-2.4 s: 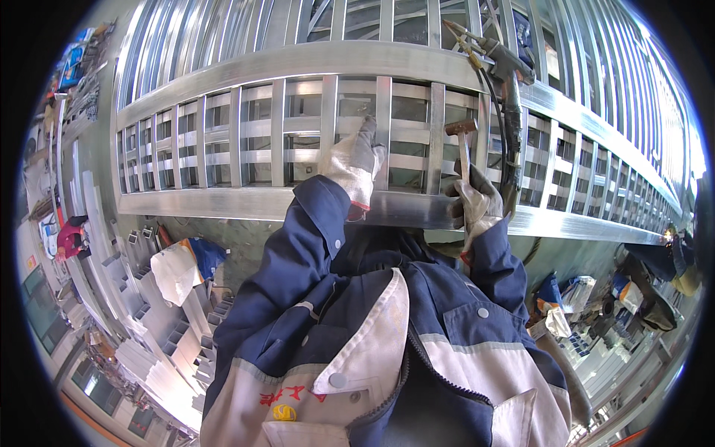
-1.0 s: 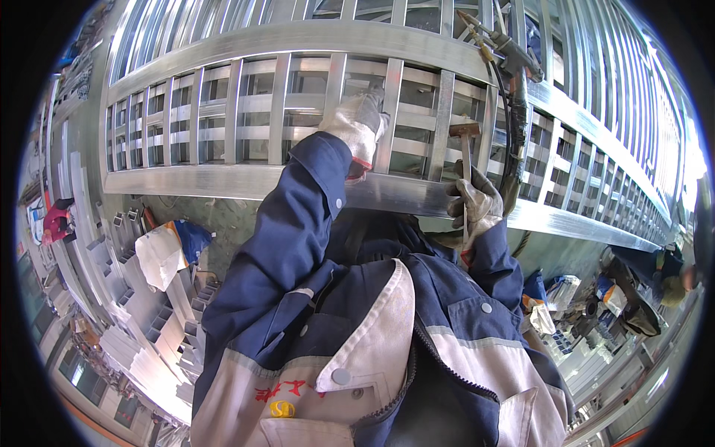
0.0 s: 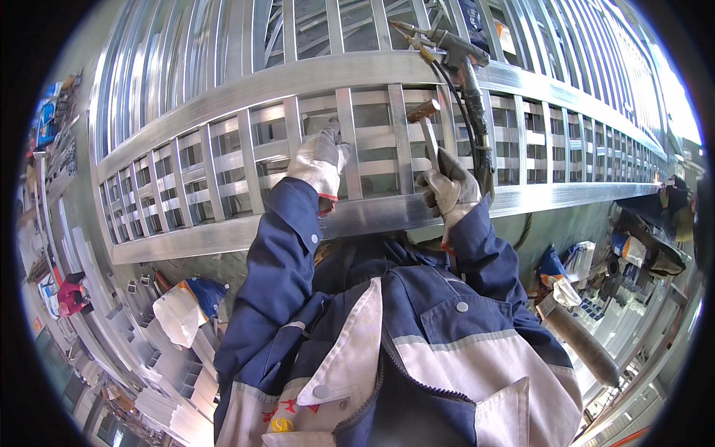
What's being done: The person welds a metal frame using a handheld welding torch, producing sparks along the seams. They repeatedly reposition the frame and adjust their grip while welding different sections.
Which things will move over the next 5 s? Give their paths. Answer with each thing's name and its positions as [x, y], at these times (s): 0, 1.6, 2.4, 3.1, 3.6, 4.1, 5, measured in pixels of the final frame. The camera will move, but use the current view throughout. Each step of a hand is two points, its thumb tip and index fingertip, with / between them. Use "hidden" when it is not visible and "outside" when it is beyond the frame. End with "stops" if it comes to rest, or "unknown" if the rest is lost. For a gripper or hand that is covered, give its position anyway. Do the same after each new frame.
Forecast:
metal-handled hammer: [430, 136] [387, 171] [435, 155] [430, 154] [434, 109] [430, 144] [430, 144]
handheld welding torch: [459, 51] [459, 51] [459, 51] [459, 51] [459, 51] [459, 51] [523, 84]
left hand: [348, 148]/[334, 127] [349, 146]/[333, 132] [348, 137]/[342, 132] [348, 139]/[341, 136] [346, 145]/[332, 131] [344, 169]/[347, 165] [494, 268]/[492, 249]
right hand: [430, 171]/[430, 154] [401, 208]/[401, 181] [437, 186]/[438, 168] [433, 183]/[433, 166] [432, 136]/[439, 110] [477, 97]/[498, 80] [497, 155]/[503, 135]

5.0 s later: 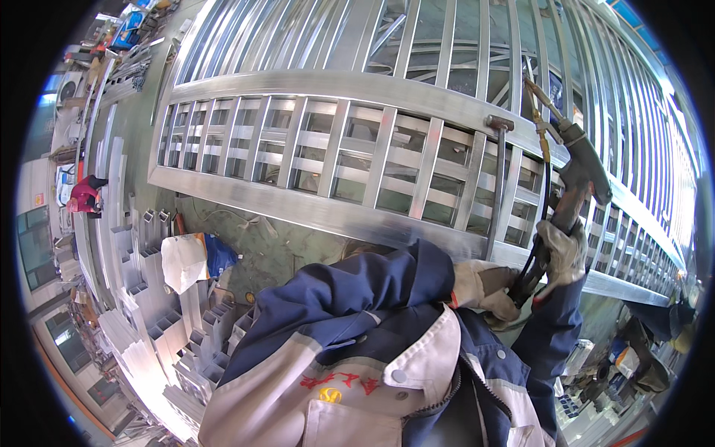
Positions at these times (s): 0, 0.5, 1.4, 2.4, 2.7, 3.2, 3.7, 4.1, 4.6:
handheld welding torch: [582, 168] [532, 138] [457, 102] hidden hidden hidden hidden hidden hidden
left hand: [512, 318]/[514, 304] [483, 323]/[502, 310] [334, 151]/[341, 144] [336, 142]/[344, 149] [334, 141]/[343, 145] [333, 141]/[342, 149] [334, 142]/[342, 148] [333, 140]/[340, 149] [368, 148]/[361, 136]
right hand: [543, 223]/[553, 208] [516, 175]/[508, 178] [413, 123]/[395, 78] unknown

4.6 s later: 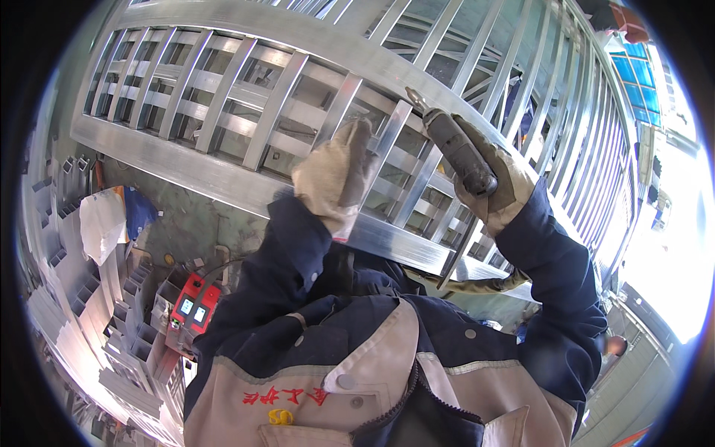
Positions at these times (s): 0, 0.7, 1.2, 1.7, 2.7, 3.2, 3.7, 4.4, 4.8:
handheld welding torch: hidden hidden hidden hidden [461, 161] [464, 163] [446, 157] [374, 179] [374, 180]
left hand: [380, 150]/[366, 126] [389, 145]/[373, 133] [387, 137]/[373, 131] [384, 131]/[380, 128] [388, 131]/[377, 129] [385, 128]/[382, 126] [361, 210]/[356, 188] [335, 228]/[330, 214] [335, 227]/[329, 215]

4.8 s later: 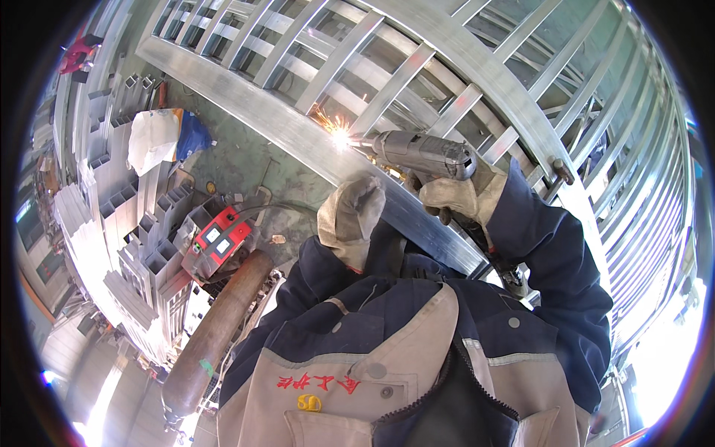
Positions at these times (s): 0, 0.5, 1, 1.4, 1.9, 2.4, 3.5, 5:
handheld welding torch: [422, 154] [426, 159] [431, 168] [436, 173] [476, 194] [471, 209] [475, 216] [549, 218]
left hand: [375, 196]/[372, 182] [376, 197]/[371, 186] [374, 196]/[371, 182] [374, 195]/[372, 179] [375, 197]/[371, 185] [375, 195]/[373, 183] [376, 193]/[376, 183] [469, 197]/[455, 182]
right hand: [423, 192]/[409, 163] [425, 199]/[405, 163] [430, 207]/[411, 175] [433, 210]/[417, 176] [471, 232]/[458, 199] [468, 245]/[453, 212] [477, 250]/[460, 216] [533, 239]/[549, 200]

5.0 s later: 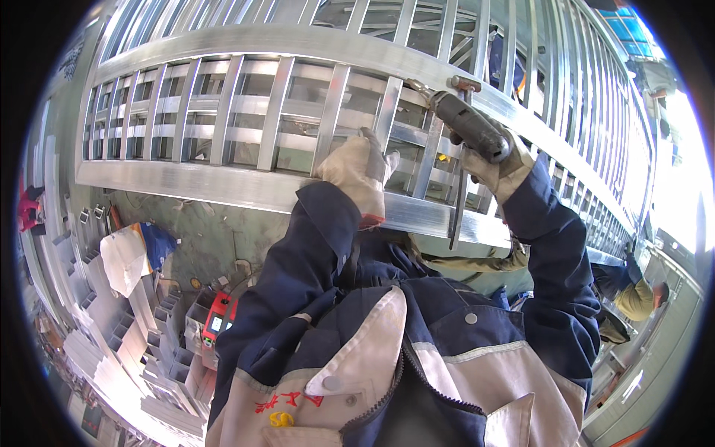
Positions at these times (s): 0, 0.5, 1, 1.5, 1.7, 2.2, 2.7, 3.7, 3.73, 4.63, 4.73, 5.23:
handheld welding torch: [468, 126] [450, 135] [440, 127] [432, 125] [432, 125] [433, 126] [440, 128] [469, 151] [468, 155] [441, 185] stops
left hand: [393, 159]/[375, 154] [385, 149]/[371, 148] [386, 150]/[369, 147] [384, 151]/[370, 144] [383, 151]/[368, 145] [384, 151]/[366, 146] [385, 149]/[366, 144] [370, 141]/[363, 144] [370, 139]/[363, 141] [365, 153]/[361, 142] [363, 154]/[358, 143] [359, 150]/[354, 140]
right hand: [464, 152]/[460, 112] [449, 170]/[445, 122] [443, 153]/[441, 99] [443, 144]/[438, 98] [439, 150]/[433, 101] [436, 156]/[431, 99] [442, 148]/[436, 104] [467, 180]/[450, 146] [466, 186]/[448, 155] [450, 220]/[426, 192] [452, 220]/[428, 192] [456, 218]/[430, 194]

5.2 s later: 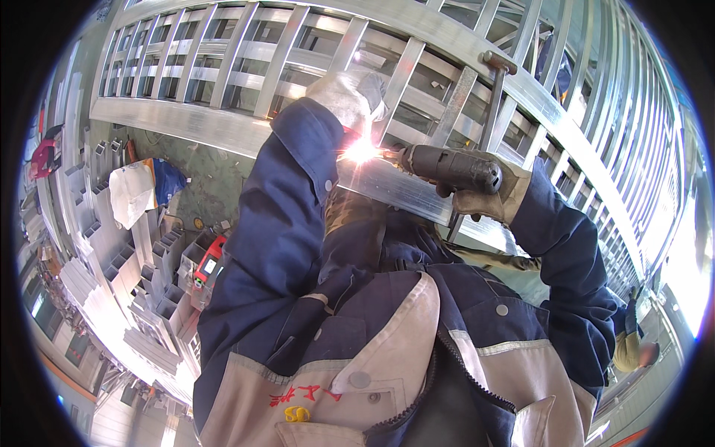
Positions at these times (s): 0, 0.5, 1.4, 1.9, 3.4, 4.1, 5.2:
handheld welding torch: [449, 168] [455, 173] [467, 179] [460, 170] [577, 140] [580, 149] [615, 151]
left hand: [370, 112]/[366, 101] [370, 109]/[365, 99] [377, 109]/[370, 98] [366, 103]/[363, 96] [430, 152]/[412, 147] [445, 150]/[425, 145] [445, 144]/[430, 143]
right hand: [457, 206]/[433, 172] [466, 209]/[433, 171] [470, 218]/[445, 182] [465, 207]/[440, 176] [565, 148]/[556, 138] [567, 158]/[565, 147] [594, 172]/[589, 129]

